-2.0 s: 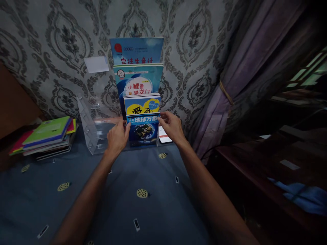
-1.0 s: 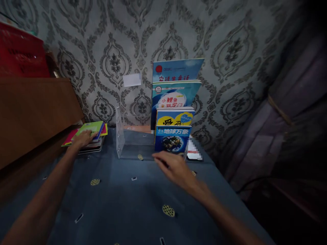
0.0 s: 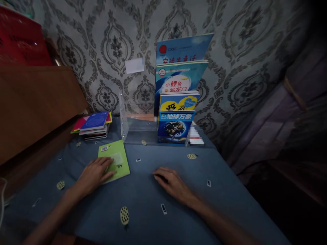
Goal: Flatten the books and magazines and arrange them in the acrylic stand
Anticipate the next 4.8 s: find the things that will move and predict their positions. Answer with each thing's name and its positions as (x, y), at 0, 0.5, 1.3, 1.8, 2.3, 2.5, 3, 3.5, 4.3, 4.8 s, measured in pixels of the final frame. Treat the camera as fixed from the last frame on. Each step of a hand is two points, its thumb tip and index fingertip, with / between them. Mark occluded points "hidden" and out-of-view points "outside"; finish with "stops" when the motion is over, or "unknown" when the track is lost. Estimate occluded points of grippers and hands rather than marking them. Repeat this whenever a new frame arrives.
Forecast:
green paperback with a girl on the cover: (113, 161) (114, 161) (111, 172) (152, 178) (162, 179) stops
left hand: (113, 170)/(114, 160) (110, 165)/(110, 155) (113, 156)/(113, 149) (147, 160)/(147, 152) (141, 156)/(147, 147) (143, 155)/(149, 148) (142, 156)/(149, 148) (143, 157)/(149, 153) (164, 164)/(170, 158) (168, 164)/(174, 157)
right hand: (155, 176)/(150, 178) (155, 177)/(150, 177) (156, 177)/(151, 177) (162, 168)/(158, 168) (160, 170)/(156, 166) (159, 168)/(153, 163) (145, 168)/(140, 158) (160, 166)/(156, 156) (175, 154)/(169, 148) (177, 150)/(171, 145)

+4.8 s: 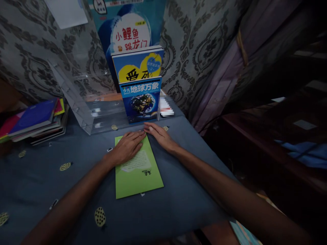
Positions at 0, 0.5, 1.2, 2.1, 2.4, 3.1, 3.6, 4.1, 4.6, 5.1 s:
left hand: (142, 143)/(147, 135) (143, 144)/(149, 137) (118, 149)/(123, 140) (146, 151)/(151, 144) (147, 151)/(152, 146) (145, 153)/(152, 148) (130, 155)/(133, 140) (148, 170)/(153, 155) (150, 171)/(155, 158) (151, 179)/(157, 166)
right hand: (148, 127)/(142, 123) (148, 129)/(141, 126) (145, 137)/(138, 134) (147, 134)/(142, 132) (147, 135)/(142, 133) (150, 143)/(141, 140) (149, 145)/(142, 142) (151, 142)/(144, 139) (153, 148)/(145, 145) (155, 154)/(147, 151)

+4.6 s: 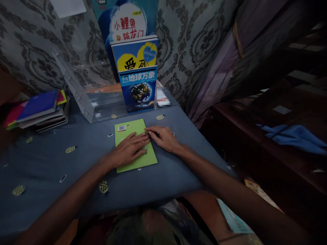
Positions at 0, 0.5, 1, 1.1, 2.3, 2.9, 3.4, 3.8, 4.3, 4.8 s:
green paperback with a girl on the cover: (133, 144) (134, 144) (133, 143) (134, 143) (131, 145) (122, 136) stops
left hand: (147, 151)/(151, 141) (147, 157)/(153, 147) (148, 167)/(155, 153) (147, 168)/(155, 154) (121, 133)/(124, 127) (125, 141)/(127, 138) (141, 127)/(144, 121) (140, 128)/(145, 125) (140, 131)/(147, 129) (139, 138)/(148, 136)
right hand: (149, 132)/(142, 130) (151, 137)/(144, 135) (153, 144)/(145, 142) (154, 146)/(145, 144) (158, 159)/(150, 159) (146, 122)/(136, 122) (147, 121)/(136, 117) (147, 121)/(137, 118) (148, 123)/(137, 121) (148, 124)/(137, 123)

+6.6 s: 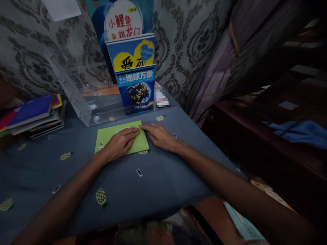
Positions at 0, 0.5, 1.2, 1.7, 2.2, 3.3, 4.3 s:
green paperback with a girl on the cover: (122, 139) (121, 140) (122, 140) (124, 137) (135, 151) (138, 151) (137, 154)
left hand: (135, 139)/(141, 133) (138, 158)/(149, 149) (119, 157)/(119, 141) (109, 140)/(108, 149) (114, 148)/(110, 158) (126, 136)/(129, 131) (135, 134)/(144, 126)
right hand: (148, 133)/(136, 127) (141, 141)/(136, 133) (140, 156)/(136, 136) (143, 135)/(141, 126) (141, 129)/(142, 128) (145, 135)/(142, 134) (144, 134)/(140, 134)

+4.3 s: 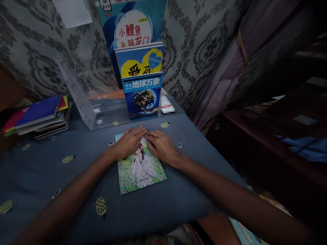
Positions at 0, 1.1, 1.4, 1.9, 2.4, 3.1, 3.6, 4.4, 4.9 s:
green paperback with a girl on the cover: (139, 161) (138, 159) (137, 159) (137, 159) (136, 160) (134, 144) stops
left hand: (139, 140)/(148, 132) (141, 147)/(151, 142) (142, 151)/(153, 146) (145, 158)/(156, 155) (150, 167)/(161, 162) (149, 167)/(157, 149) (148, 164)/(156, 147) (145, 166)/(159, 160) (133, 176)/(145, 165)
right hand: (147, 141)/(143, 140) (150, 149)/(148, 151) (152, 153)/(150, 156) (156, 165)/(151, 165) (161, 177)/(154, 173) (154, 164)/(149, 161) (155, 161)/(149, 159) (159, 170)/(154, 170) (159, 169)/(153, 169)

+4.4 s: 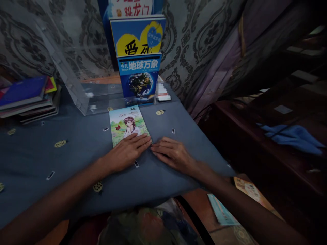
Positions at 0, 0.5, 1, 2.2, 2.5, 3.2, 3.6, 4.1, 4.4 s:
left hand: (140, 149)/(153, 144) (128, 158)/(140, 148) (111, 166)/(122, 154) (113, 165)/(123, 153) (113, 165)/(123, 153) (115, 123)/(116, 116) (130, 127)/(131, 119) (129, 133)/(122, 120) (119, 125)/(114, 114)
right hand: (154, 152)/(148, 152) (153, 151)/(148, 152) (146, 159)/(136, 155) (113, 123)/(110, 114) (125, 120)/(125, 111) (134, 124)/(133, 113) (135, 126)/(134, 114) (137, 135)/(136, 121) (137, 138)/(135, 123)

